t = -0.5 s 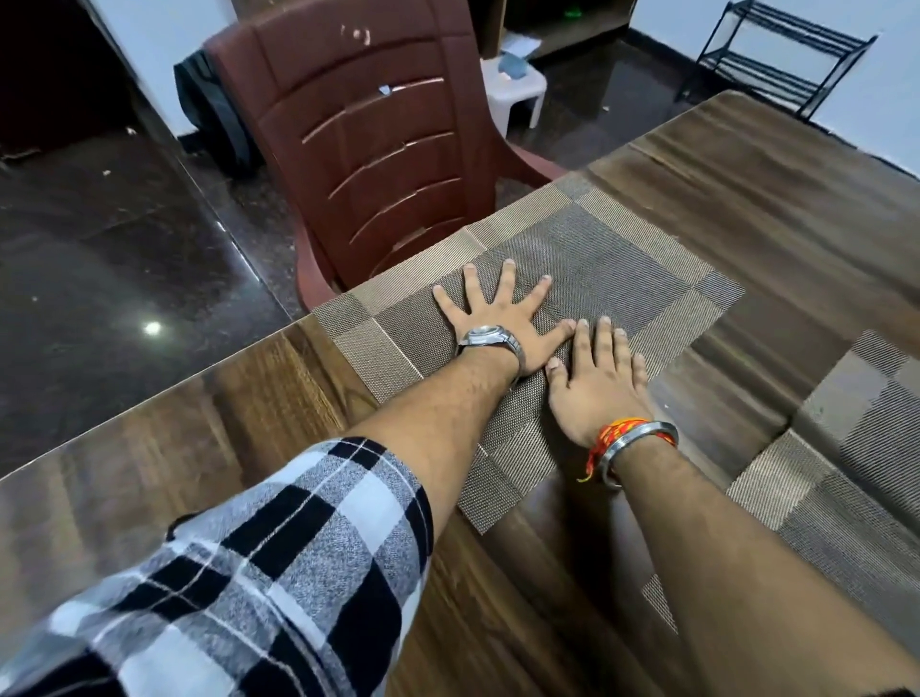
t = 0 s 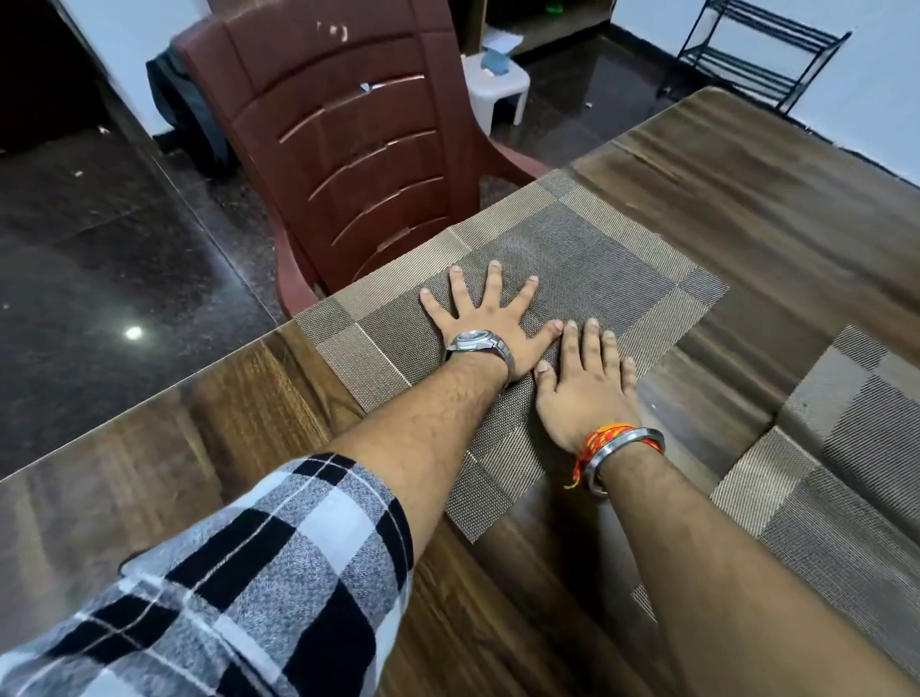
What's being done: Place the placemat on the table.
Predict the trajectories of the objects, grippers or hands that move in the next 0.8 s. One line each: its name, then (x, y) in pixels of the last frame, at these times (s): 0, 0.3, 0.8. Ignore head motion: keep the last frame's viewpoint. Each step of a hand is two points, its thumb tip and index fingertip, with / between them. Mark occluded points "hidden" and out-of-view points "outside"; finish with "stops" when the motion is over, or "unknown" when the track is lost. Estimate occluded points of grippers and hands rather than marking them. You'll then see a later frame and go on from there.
left hand: (560, 317)/(532, 274) (566, 321)/(537, 276) (584, 316)/(536, 262)
right hand: (547, 360)/(575, 319) (552, 362)/(582, 322) (587, 405)/(624, 349)

